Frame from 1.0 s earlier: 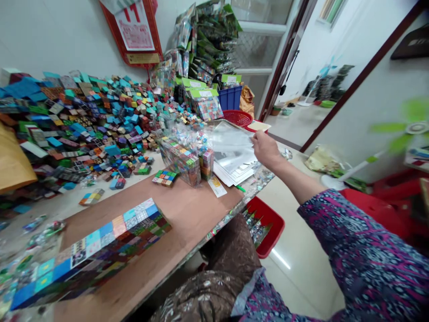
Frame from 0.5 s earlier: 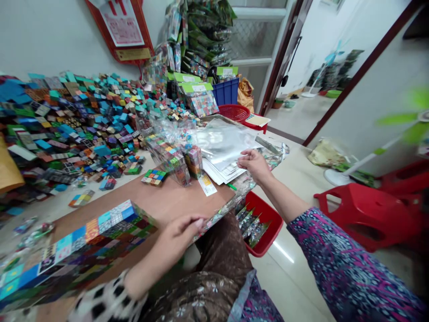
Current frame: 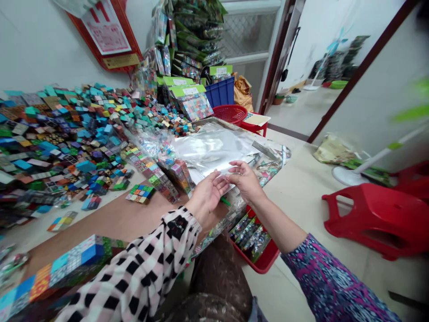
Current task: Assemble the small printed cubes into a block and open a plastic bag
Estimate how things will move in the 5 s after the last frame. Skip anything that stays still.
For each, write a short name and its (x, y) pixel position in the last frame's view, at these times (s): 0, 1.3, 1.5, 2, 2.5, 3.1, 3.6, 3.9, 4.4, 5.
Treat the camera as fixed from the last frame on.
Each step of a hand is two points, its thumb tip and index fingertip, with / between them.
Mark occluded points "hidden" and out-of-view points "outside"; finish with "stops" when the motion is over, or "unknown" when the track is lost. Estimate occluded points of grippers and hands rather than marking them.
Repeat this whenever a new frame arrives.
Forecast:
clear plastic bag: (213, 150) (211, 149) (211, 149) (208, 147) (215, 133) (256, 180) (232, 236) (229, 245) (226, 259) (222, 260)
left hand: (218, 173)/(220, 172) (222, 170)/(221, 168) (222, 170)/(221, 170) (218, 173)/(217, 174) (215, 174)/(215, 174) (228, 188)/(229, 192) (214, 225)/(213, 226) (218, 238)/(217, 238) (219, 246)/(222, 248) (214, 250)/(221, 251)
right hand: (226, 176)/(231, 165) (220, 170)/(222, 173) (219, 171)/(221, 174) (220, 158)/(220, 160) (239, 123)/(236, 124) (243, 215)/(241, 212) (219, 244)/(216, 243) (217, 242)/(221, 240) (220, 247)/(219, 251) (220, 244)/(226, 258)

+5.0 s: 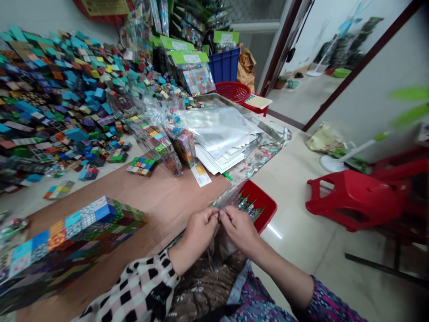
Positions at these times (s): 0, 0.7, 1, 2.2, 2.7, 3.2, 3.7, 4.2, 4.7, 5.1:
clear plastic bag: (225, 224) (232, 212) (234, 209) (226, 228) (223, 222) (225, 221) (227, 218) (227, 220) (236, 211) (223, 219)
left hand: (217, 216)/(223, 217) (204, 205)/(202, 211) (204, 203)/(201, 208) (204, 204)/(207, 208) (203, 209)/(208, 216) (204, 210)/(211, 213) (206, 213)/(215, 214) (208, 219)/(216, 221) (208, 219)/(216, 220) (207, 213)/(210, 220)
right hand: (223, 211)/(228, 222) (258, 204)/(263, 215) (264, 206)/(269, 217) (252, 254)/(260, 267) (262, 190)/(265, 191) (252, 194)/(251, 189) (256, 178)/(255, 174) (243, 201)/(239, 197) (268, 148)/(271, 155) (260, 60)/(260, 91)

